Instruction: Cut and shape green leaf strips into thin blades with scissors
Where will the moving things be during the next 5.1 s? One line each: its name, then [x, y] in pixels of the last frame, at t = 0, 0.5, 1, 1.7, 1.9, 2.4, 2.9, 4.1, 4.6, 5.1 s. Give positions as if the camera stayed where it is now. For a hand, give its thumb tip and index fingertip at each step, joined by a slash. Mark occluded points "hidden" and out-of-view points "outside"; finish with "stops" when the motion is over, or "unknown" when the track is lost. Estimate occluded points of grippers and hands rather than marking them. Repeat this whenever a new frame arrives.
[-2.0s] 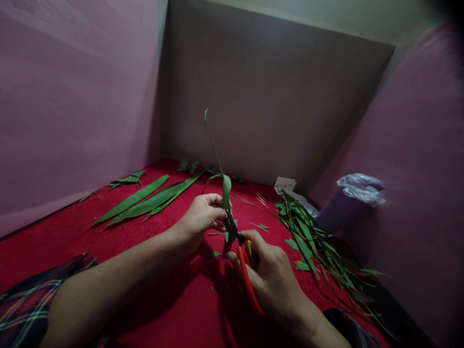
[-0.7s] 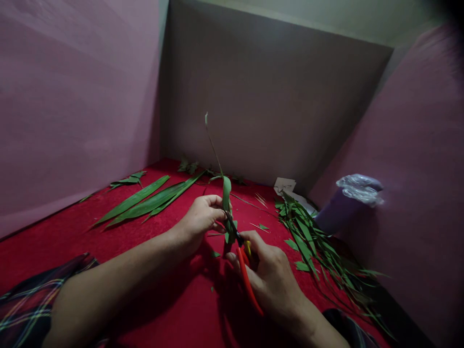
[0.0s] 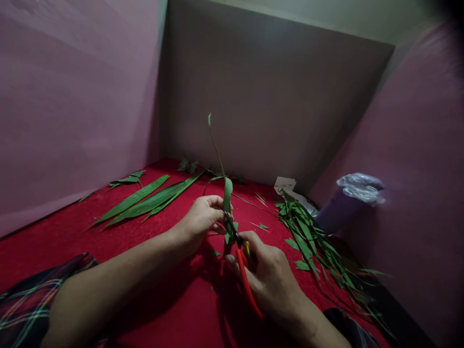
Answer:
long folded green leaf: [227, 200] [228, 202] [222, 196] [219, 192] [218, 191] stops
left hand: [234, 217]/[232, 211] [236, 218]/[233, 213] [230, 212]/[228, 206] [226, 206]/[225, 200] [226, 205]/[225, 200] [223, 199]/[220, 199] stops
right hand: [233, 257]/[235, 247] [233, 256]/[234, 247] [236, 247]/[239, 241] [234, 250]/[239, 242] [236, 250]/[240, 242] [240, 250]/[237, 234] [243, 249]/[239, 231] [241, 249]/[238, 233] [238, 250]/[238, 235] [237, 251]/[237, 237]

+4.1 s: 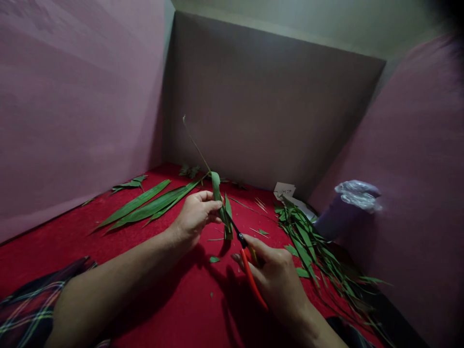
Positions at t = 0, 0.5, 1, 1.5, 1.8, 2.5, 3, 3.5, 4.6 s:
right hand: [240, 254]/[237, 238] [238, 255]/[237, 240] [236, 256]/[236, 242] [236, 257]/[236, 243] [235, 257]/[236, 243] [234, 263]/[233, 247] [235, 260]/[234, 246] [235, 260]/[234, 248] [233, 261]/[233, 250]

